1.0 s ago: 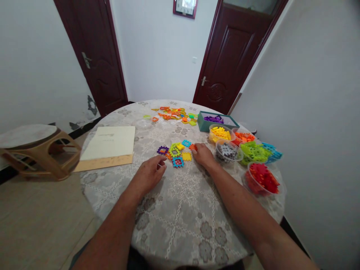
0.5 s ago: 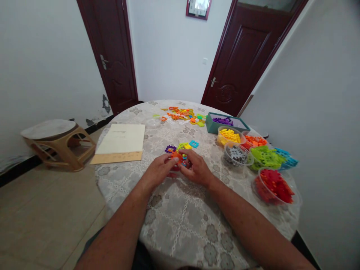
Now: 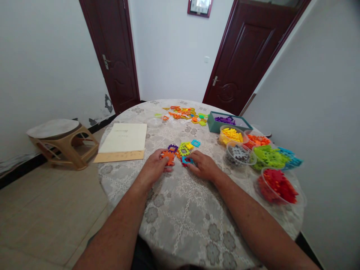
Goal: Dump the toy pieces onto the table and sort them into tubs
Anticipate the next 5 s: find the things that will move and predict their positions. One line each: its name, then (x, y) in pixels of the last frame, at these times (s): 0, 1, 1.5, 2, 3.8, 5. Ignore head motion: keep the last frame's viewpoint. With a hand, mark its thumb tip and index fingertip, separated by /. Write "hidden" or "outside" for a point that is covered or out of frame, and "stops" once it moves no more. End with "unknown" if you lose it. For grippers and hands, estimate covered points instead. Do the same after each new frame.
orange square toy piece: (168, 157) (176, 166) (176, 165) (176, 165) (176, 168) (170, 163)
light blue square toy piece: (196, 143) (194, 141) (204, 137) (273, 142) hidden hidden
left hand: (170, 159)/(171, 152) (177, 165)/(178, 159) (177, 164)/(177, 159) (177, 164)/(176, 158) (177, 167)/(178, 158) (170, 166)/(170, 154)
right hand: (189, 164)/(187, 160) (194, 144)/(197, 142) (201, 141)/(202, 139) (275, 144)/(274, 138) (277, 160)/(267, 157) (190, 166)/(189, 169)

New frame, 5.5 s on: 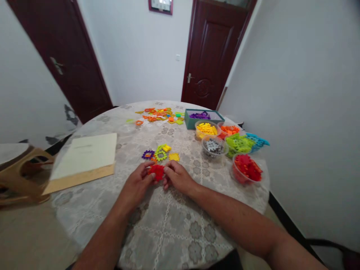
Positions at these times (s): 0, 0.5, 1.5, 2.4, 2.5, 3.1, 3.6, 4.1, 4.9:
orange square toy piece: (156, 170) (195, 159) hidden hidden hidden hidden hidden hidden hidden
red square toy piece: (157, 173) (191, 162) hidden hidden hidden hidden hidden hidden hidden
yellow square toy piece: (174, 157) (174, 157) (174, 157) (174, 157) (175, 158) (146, 175) (145, 175) (145, 175) (142, 172)
small yellow toy piece: (166, 148) (166, 148) (166, 148) (166, 148) (166, 148) (166, 148) (170, 147) (167, 149) (147, 171)
left hand: (159, 173)/(156, 163) (163, 174)/(159, 165) (164, 175)/(160, 170) (160, 175)/(161, 172) (160, 175)/(160, 170) (146, 170)/(146, 164) (150, 171)/(149, 165) (151, 171)/(150, 165) (149, 170)/(145, 160)
right hand: (162, 168)/(164, 170) (195, 162)/(192, 156) (267, 162)/(264, 158) (175, 161)/(174, 153) (174, 162)/(174, 152) (167, 160)/(166, 149) (169, 159)/(170, 151) (169, 156)/(169, 149) (145, 181)/(141, 171)

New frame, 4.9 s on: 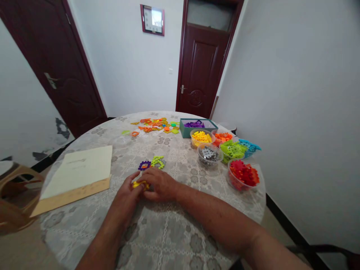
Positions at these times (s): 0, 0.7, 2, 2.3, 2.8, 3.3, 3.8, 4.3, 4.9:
lime green frame piece: (157, 164) (157, 164) (157, 164) (156, 169) (138, 183) (135, 182) (136, 182) (139, 183) (145, 185)
lime green toy piece: (158, 159) (158, 159) (158, 159) (158, 159) (153, 164) (163, 163) (160, 167) (151, 174) (146, 182)
left hand: (146, 182)/(142, 172) (149, 185)/(143, 166) (137, 179)/(137, 175) (138, 179)/(137, 176) (141, 181)/(140, 175) (140, 183)/(136, 176) (142, 183)/(138, 176) (142, 185)/(140, 175) (150, 184)/(145, 169)
right hand: (142, 194)/(139, 184) (147, 190)/(141, 178) (174, 158)/(168, 153) (161, 174)/(156, 170) (152, 174)/(147, 165) (162, 168)/(162, 163) (163, 170)/(159, 166) (152, 178)/(148, 175) (147, 182)/(145, 177)

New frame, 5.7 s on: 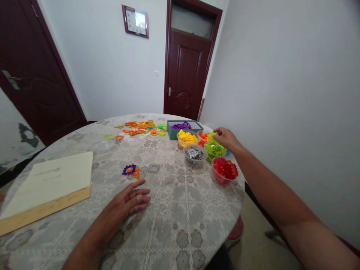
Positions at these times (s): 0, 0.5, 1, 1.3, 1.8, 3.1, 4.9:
orange triangle toy piece: (136, 174) (136, 174) (136, 174) (136, 174) (136, 174) hidden (137, 192)
left hand: (143, 192)/(144, 183) (143, 193)/(144, 183) (130, 186)/(130, 183) (125, 186)/(124, 184) (127, 187)/(127, 184) (116, 187)/(116, 183) (133, 186)/(133, 187)
right hand: (213, 137)/(212, 133) (215, 141)/(214, 140) (185, 156)/(182, 153) (154, 175)/(153, 165) (174, 156)/(174, 146) (129, 178)/(132, 172) unknown

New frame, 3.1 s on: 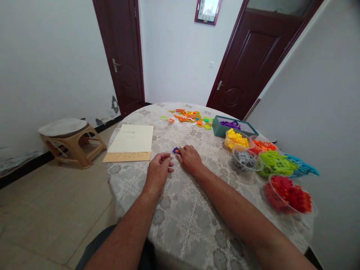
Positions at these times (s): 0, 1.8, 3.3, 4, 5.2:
orange triangle toy piece: hidden (182, 169) (271, 135) hidden hidden
left hand: (171, 158)/(170, 156) (185, 164)/(182, 165) (193, 171)/(189, 176) (193, 173)/(188, 177) (192, 179)/(192, 179)

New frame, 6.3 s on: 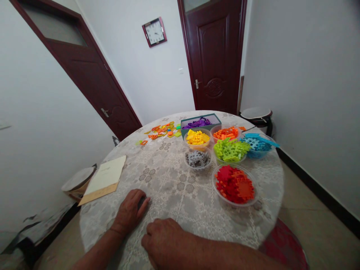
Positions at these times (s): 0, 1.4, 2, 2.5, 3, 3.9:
right hand: (150, 259)/(149, 249) (167, 217)/(163, 215) (165, 217)/(165, 216) unknown

